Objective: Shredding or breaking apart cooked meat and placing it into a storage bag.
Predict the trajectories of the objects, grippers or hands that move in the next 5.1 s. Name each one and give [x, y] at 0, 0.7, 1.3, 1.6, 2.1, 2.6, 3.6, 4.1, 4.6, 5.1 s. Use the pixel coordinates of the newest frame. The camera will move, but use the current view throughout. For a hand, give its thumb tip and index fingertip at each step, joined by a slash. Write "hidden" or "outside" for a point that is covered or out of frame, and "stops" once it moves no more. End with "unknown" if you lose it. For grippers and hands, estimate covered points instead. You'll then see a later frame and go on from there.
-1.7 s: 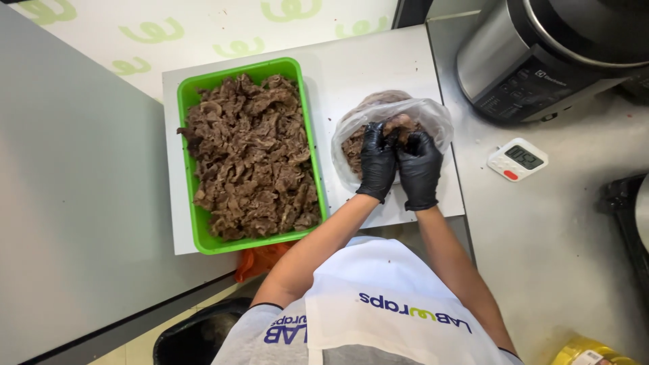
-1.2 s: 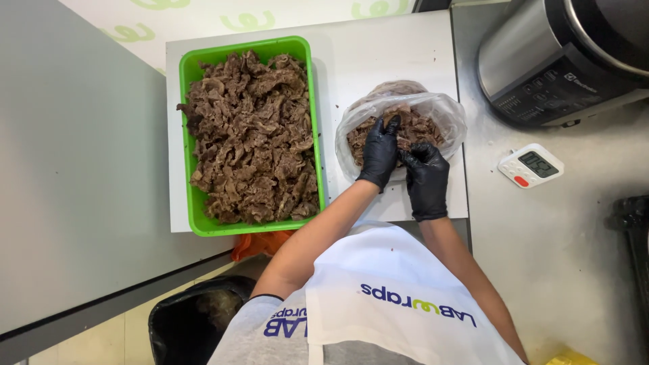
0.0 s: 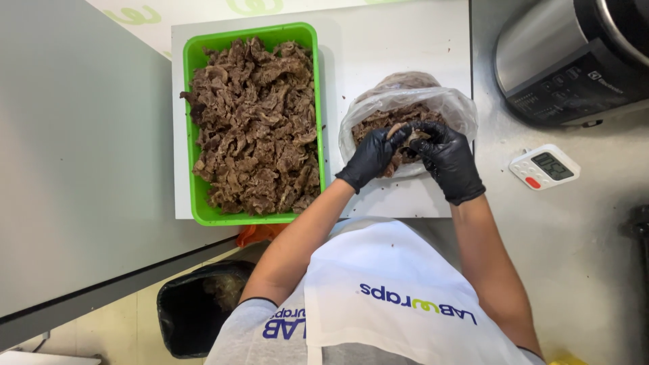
fatty meat scraps: [398, 137] [389, 143] [401, 136] [400, 140] [390, 129] [381, 126] [385, 116] [392, 125] [397, 130] [394, 130]
left hand: [407, 132]/[412, 141] [394, 163]/[390, 151] [398, 138]/[404, 128] [403, 141]/[404, 131] [395, 130]/[390, 122] [399, 128]/[392, 119] [389, 118]/[403, 109] [405, 122]/[405, 117] [409, 136]/[405, 121] [402, 130]/[399, 120]
right hand: [408, 143]/[412, 126] [442, 112]/[441, 110] [407, 142]/[414, 130] [424, 131]/[426, 128] [396, 138]/[403, 120] [416, 131]/[427, 123] [420, 131]/[426, 121] [426, 138]/[416, 125] [410, 135]/[414, 122] [420, 130]/[418, 124]

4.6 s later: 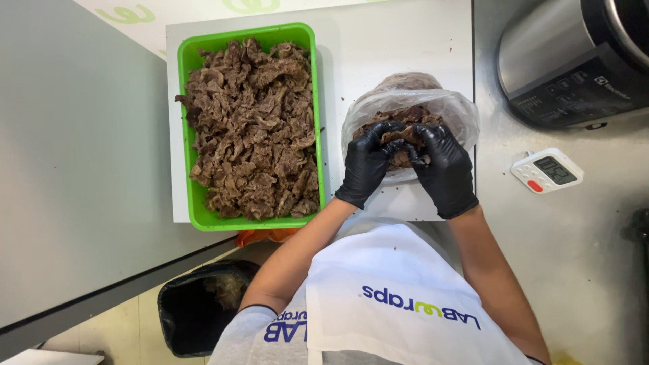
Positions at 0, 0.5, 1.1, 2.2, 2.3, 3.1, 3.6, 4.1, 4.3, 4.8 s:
fatty meat scraps: [393, 136] [390, 135] [388, 132] [395, 133] [396, 130] [397, 131] [393, 136] [382, 142] [387, 146] [382, 143]
left hand: [406, 141]/[402, 126] [399, 135]/[396, 124] [400, 133]/[396, 119] [403, 140]/[400, 127] [400, 137]/[397, 125] [400, 129]/[403, 124] [400, 143]/[395, 135] [392, 145]/[382, 137] [395, 156]/[393, 138] [393, 154]/[391, 140]
right hand: [406, 141]/[411, 128] [418, 134]/[415, 129] [415, 131]/[422, 124] [401, 137]/[401, 127] [396, 135]/[399, 127] [419, 125]/[413, 121] [422, 124]/[424, 134] [395, 147]/[395, 132] [404, 153]/[404, 141] [439, 130]/[436, 117]

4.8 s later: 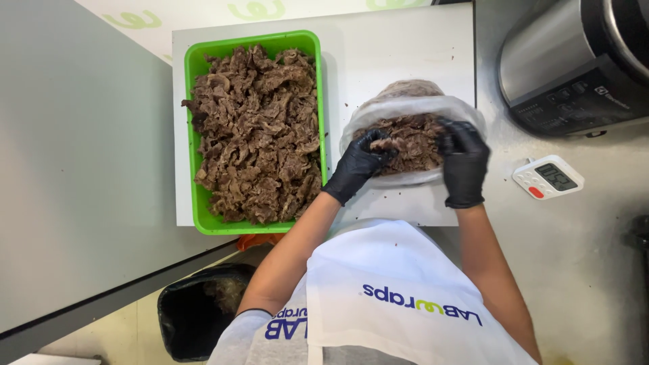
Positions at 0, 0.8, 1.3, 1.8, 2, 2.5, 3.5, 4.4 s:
fatty meat scraps: [383, 145] [389, 143] [386, 141] [389, 151] [375, 156] [392, 142] [382, 150] [391, 151]
left hand: [395, 156]/[392, 142] [404, 148]/[396, 139] [402, 140]/[395, 136] [396, 151]/[393, 141] [385, 154]/[381, 147] [410, 144]/[401, 130] [396, 142]/[396, 137] [404, 151]/[397, 142]
right hand: [439, 132]/[436, 120] [424, 128]/[415, 122] [415, 129]/[409, 123] [416, 130]/[406, 123] [446, 120]/[438, 114] [416, 139]/[421, 128] [433, 140]/[421, 122] [402, 149]/[404, 141]

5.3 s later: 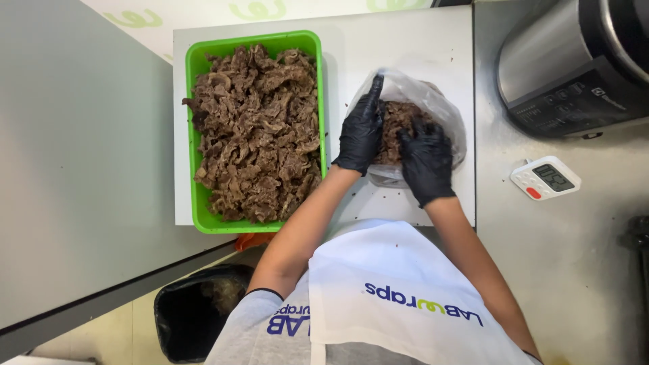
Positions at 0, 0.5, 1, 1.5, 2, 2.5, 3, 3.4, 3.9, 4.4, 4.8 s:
left hand: [386, 106]/[380, 93] [402, 142]/[399, 134] [406, 127]/[403, 111] [393, 125]/[392, 112] [404, 136]/[400, 125] [398, 133]/[390, 121] [406, 122]/[399, 117] [390, 119]/[389, 114] [404, 133]/[396, 119] [399, 132]/[394, 127] [404, 129]/[398, 122]
right hand: [408, 145]/[401, 127] [458, 137]/[454, 127] [421, 153]/[421, 143] [425, 129]/[430, 117] [408, 136]/[415, 128] [404, 140]/[409, 130] [412, 139]/[416, 132] [423, 148]/[427, 142] [407, 136]/[409, 128] [419, 128]/[419, 119] [419, 140]/[422, 125]

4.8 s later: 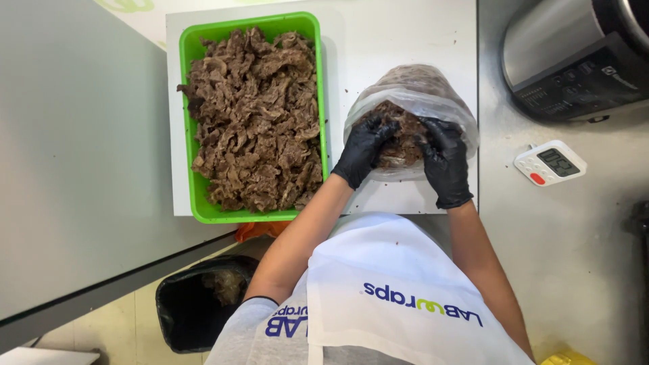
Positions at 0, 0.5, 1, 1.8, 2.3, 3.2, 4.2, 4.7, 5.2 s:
left hand: [402, 122]/[396, 114] [408, 140]/[403, 127] [404, 142]/[397, 130] [402, 140]/[403, 133] [382, 120]/[389, 112] [225, 161]/[223, 144] [216, 324]/[216, 319] [243, 287]/[241, 276] [413, 134]/[417, 121]
right hand: [417, 134]/[420, 119] [431, 123]/[427, 116] [427, 132]/[426, 119] [407, 140]/[405, 131] [425, 132]/[422, 127] [433, 130]/[432, 123] [431, 131]/[424, 118] [418, 128]/[422, 119] [425, 133]/[428, 123]

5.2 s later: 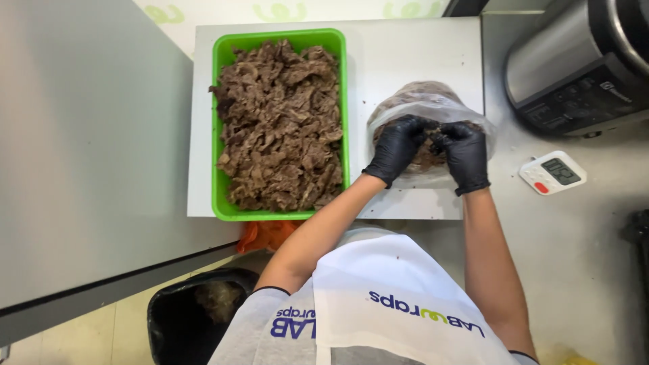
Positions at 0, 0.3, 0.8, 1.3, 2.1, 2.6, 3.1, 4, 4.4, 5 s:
clear plastic bag of meat: [429, 132] [430, 131] [422, 133] [419, 135] [428, 116] [430, 119] [424, 131] [431, 131] [432, 126] [443, 126]
left hand: [426, 136]/[431, 124] [434, 133]/[426, 124] [402, 119]/[402, 104] [404, 137]/[412, 120] [375, 118]/[412, 91] [389, 96]/[414, 92] [419, 145]/[422, 116] [459, 117]/[445, 113] [422, 158]/[427, 154] [329, 58]/[325, 61]
right hand: [437, 135]/[440, 126] [436, 135]/[437, 127] [444, 134]/[437, 120] [443, 129]/[441, 123] [461, 140]/[467, 114] [457, 101]/[464, 117] [443, 124]/[429, 113] [448, 155]/[433, 141] [450, 167]/[437, 157] [465, 176]/[450, 160]

